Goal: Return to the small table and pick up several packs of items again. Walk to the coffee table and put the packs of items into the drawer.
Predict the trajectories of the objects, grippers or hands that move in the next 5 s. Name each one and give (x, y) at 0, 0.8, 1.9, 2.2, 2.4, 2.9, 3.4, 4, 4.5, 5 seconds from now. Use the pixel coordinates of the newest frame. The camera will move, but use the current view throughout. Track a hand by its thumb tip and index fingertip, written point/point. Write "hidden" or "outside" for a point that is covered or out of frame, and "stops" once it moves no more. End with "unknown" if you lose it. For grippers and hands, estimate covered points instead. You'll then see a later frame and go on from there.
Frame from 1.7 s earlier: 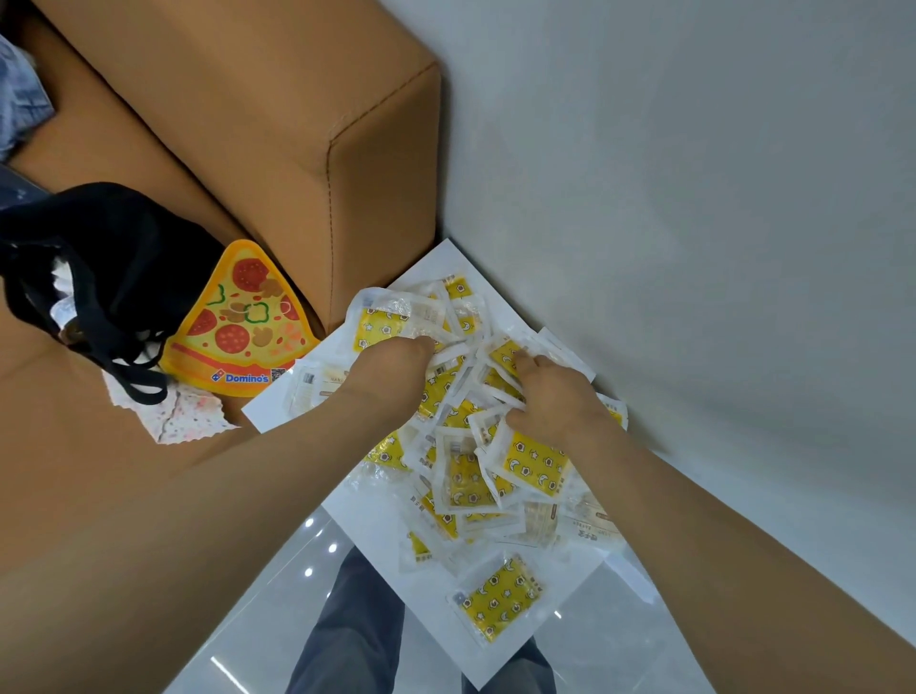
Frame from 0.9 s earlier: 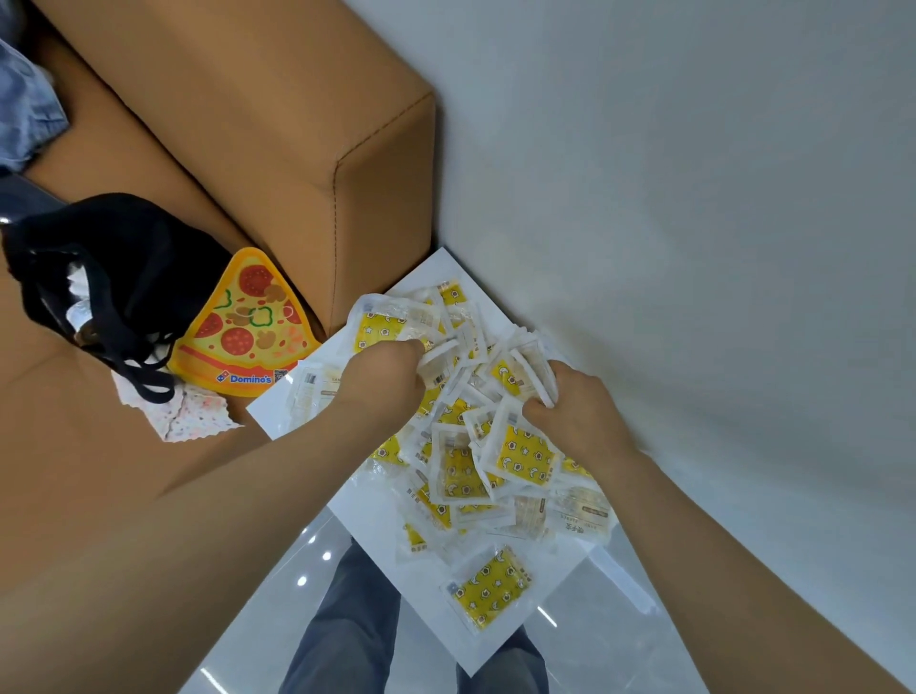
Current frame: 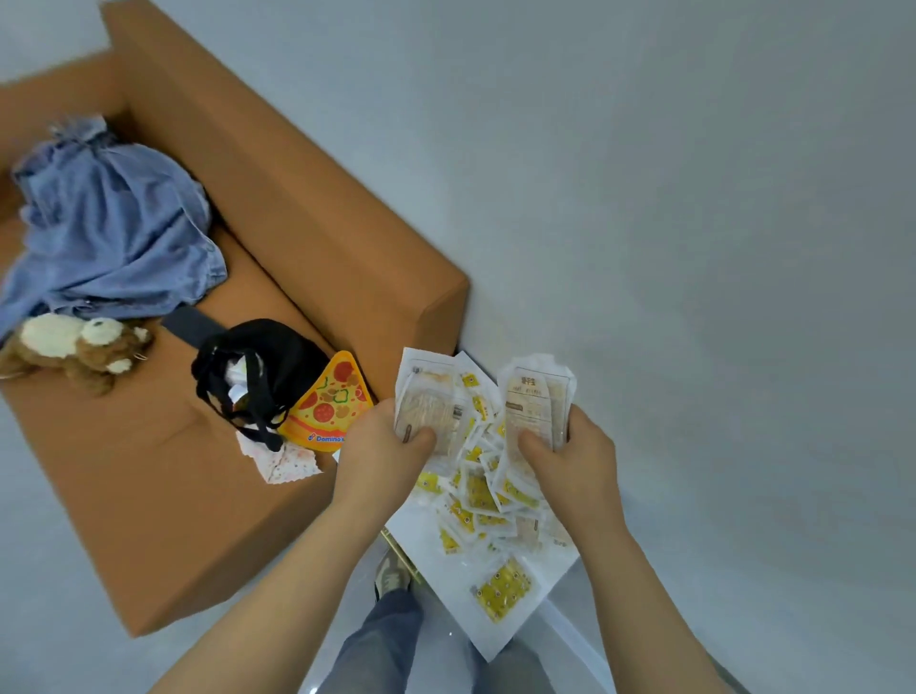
bunch of white packets with beige print: (426, 399) (166, 631) hidden hidden hidden hidden hidden hidden hidden hidden
stack of white packets with beige print: (535, 405) (406, 476) hidden hidden hidden hidden hidden hidden hidden hidden
left hand: (423, 425)/(418, 429) (210, 642)/(180, 640) unknown
right hand: (527, 432)/(530, 425) (400, 527)/(375, 459) unknown

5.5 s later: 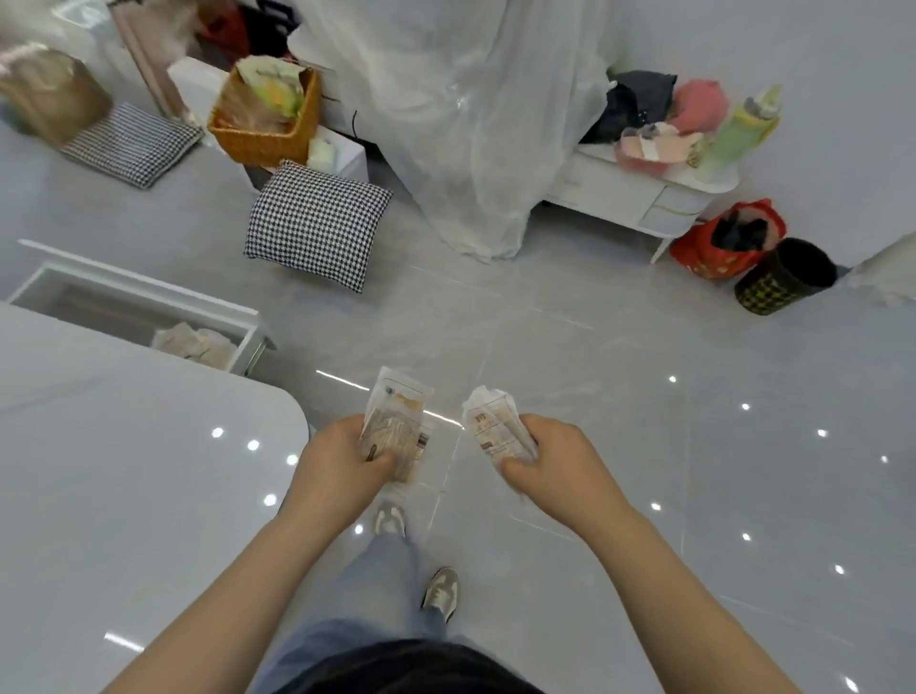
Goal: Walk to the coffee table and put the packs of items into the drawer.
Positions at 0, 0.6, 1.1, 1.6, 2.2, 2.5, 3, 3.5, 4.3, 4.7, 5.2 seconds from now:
bunch of white packets with beige print: (396, 421) (327, 309) (295, 251) (260, 248) (182, 249) (165, 253) (191, 268) (189, 282) (196, 314) (219, 340) (221, 355)
stack of white packets with beige print: (498, 426) (403, 267) (345, 173) (276, 157) (171, 160) (124, 169) (110, 191) (72, 216) (102, 282) (145, 314) (176, 332)
left hand: (388, 448)/(382, 450) (315, 291)/(311, 297) (289, 218)/(286, 222) (252, 209)/(250, 214) (165, 206)/(167, 213) (147, 211)/(146, 206) (172, 222)/(174, 225) (166, 241)/(174, 250) (170, 282)/(180, 293) (198, 315)/(208, 327) (205, 336)/(215, 348)
right hand: (510, 457)/(516, 459) (417, 275)/(425, 275) (361, 174)/(364, 172) (292, 153)/(295, 151) (185, 146)/(188, 148) (133, 155)/(132, 154) (116, 177)/(112, 173) (77, 206)/(64, 203) (94, 270)/(95, 271) (135, 305)/(135, 308) (161, 324)/(167, 339)

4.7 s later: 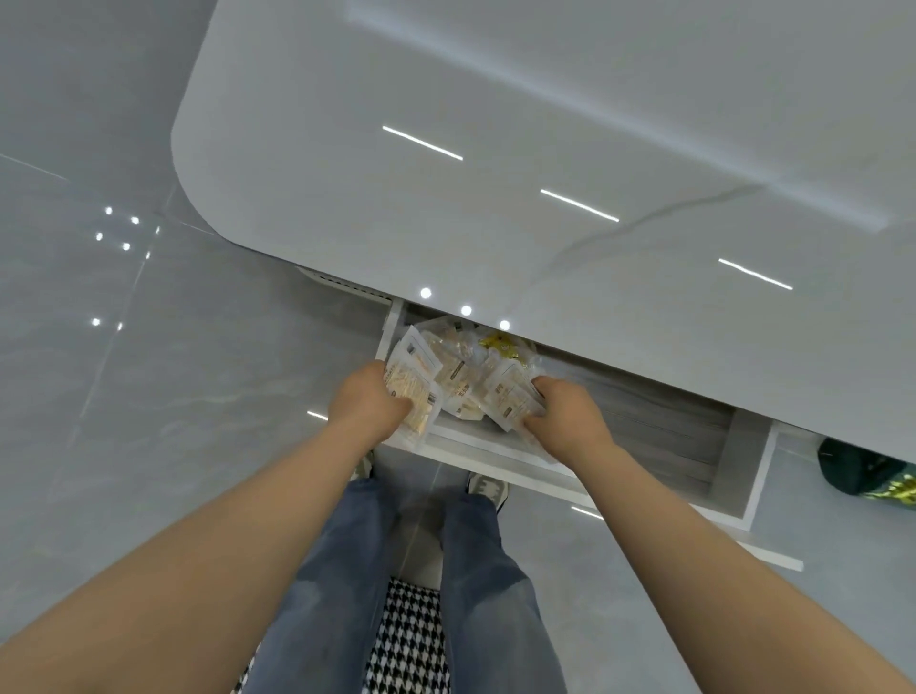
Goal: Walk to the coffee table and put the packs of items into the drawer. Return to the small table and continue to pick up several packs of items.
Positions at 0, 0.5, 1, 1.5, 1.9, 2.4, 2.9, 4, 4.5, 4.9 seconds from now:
bunch of white packets with beige print: (414, 381) (438, 377) (442, 373) (439, 374) (439, 374) (439, 374) (439, 374) hidden hidden hidden
stack of white packets with beige print: (511, 396) (492, 397) (496, 402) (495, 405) (495, 405) (495, 405) (495, 405) hidden hidden hidden
left hand: (410, 396)/(398, 380) (433, 384)/(422, 366) (429, 385)/(411, 363) (433, 409)/(430, 384) (364, 492)/(361, 429) unknown
right hand: (533, 414)/(530, 407) (514, 405)/(506, 385) (517, 407)/(521, 370) (529, 428)/(522, 391) (520, 494)/(513, 420) unknown

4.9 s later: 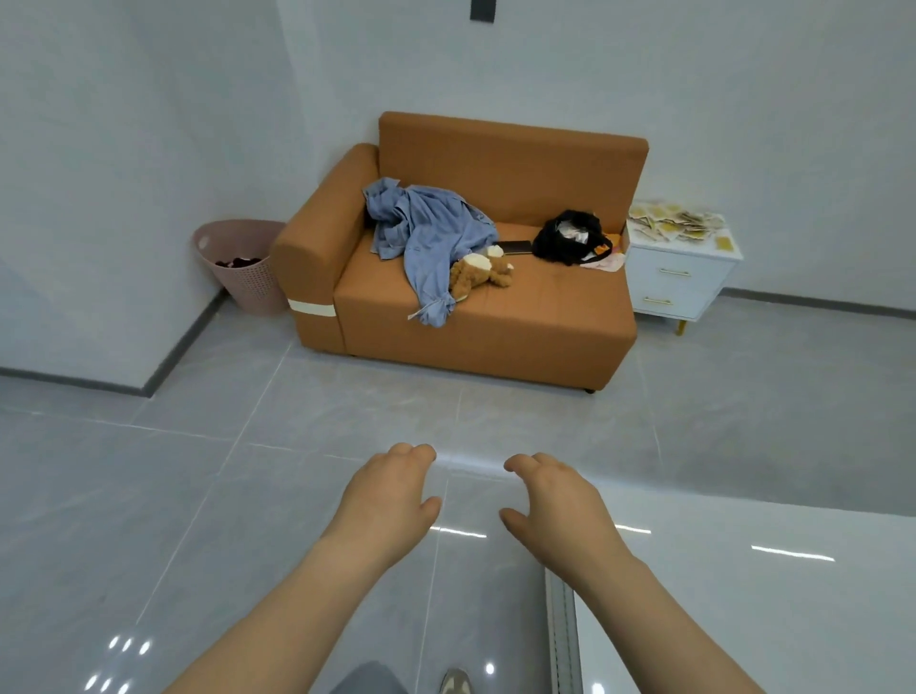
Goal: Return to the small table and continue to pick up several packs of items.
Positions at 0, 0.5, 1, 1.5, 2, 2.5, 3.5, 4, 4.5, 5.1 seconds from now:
left hand: (441, 485)/(435, 447) (454, 329)/(454, 315) (526, 259)/(531, 248) (606, 218)/(606, 211) (646, 181)/(647, 175) (683, 171)/(679, 169) (737, 155)/(728, 152) (719, 148)/(710, 147) (708, 163)/(696, 164) (693, 193)/(681, 195)
right hand: (502, 501)/(502, 458) (503, 348)/(513, 324) (567, 277)/(581, 262) (645, 232)/(652, 222) (679, 186)/(688, 183) (719, 177)/(726, 171) (775, 151)/(771, 147) (755, 146)/(749, 145) (739, 160)/(731, 161) (708, 204)/(695, 194)

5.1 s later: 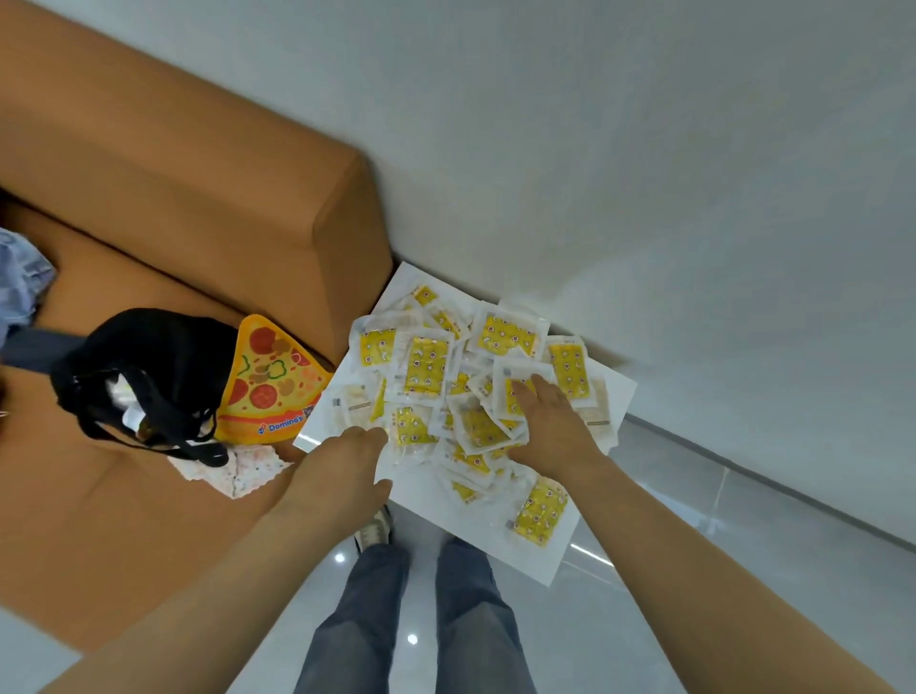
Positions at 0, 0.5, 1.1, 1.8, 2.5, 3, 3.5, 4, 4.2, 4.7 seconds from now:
bunch of crumpled white packets: (518, 389) (507, 389) (502, 380) (503, 386) (513, 380) (544, 395) (547, 400) (546, 403) (542, 401) (536, 402)
left hand: (391, 470)/(385, 435) (403, 452)/(397, 420) (414, 417)/(407, 371) (471, 439)/(441, 364) (465, 414)/(428, 350) (495, 397)/(432, 350) (493, 413)/(437, 355) (469, 393)/(424, 371) (461, 370)/(397, 384) (462, 382)/(446, 398)
right hand: (505, 450)/(517, 374) (492, 447)/(495, 372) (497, 391)/(495, 364) (487, 408)/(505, 364) (512, 395)/(509, 375) (551, 400)/(544, 383) (553, 407)/(548, 387) (553, 408)/(549, 387) (550, 411)/(546, 389) (544, 412)/(540, 388)

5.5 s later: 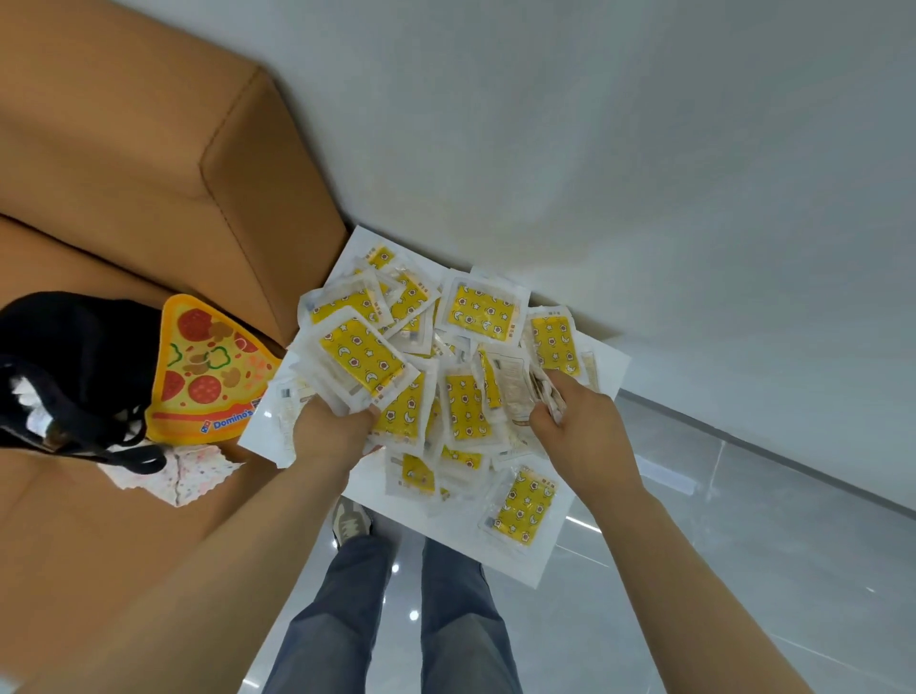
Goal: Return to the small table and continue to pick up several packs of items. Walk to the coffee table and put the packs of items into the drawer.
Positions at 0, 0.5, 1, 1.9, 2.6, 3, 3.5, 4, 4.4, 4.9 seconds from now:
bunch of yellow-and-white packets: (366, 366) (344, 334) (361, 306) hidden hidden hidden hidden hidden hidden hidden
left hand: (375, 403)/(352, 391) (346, 370)/(326, 353) (347, 358)/(335, 327) unknown
right hand: (538, 398)/(528, 365) (537, 397)/(526, 360) (553, 394)/(541, 341) unknown

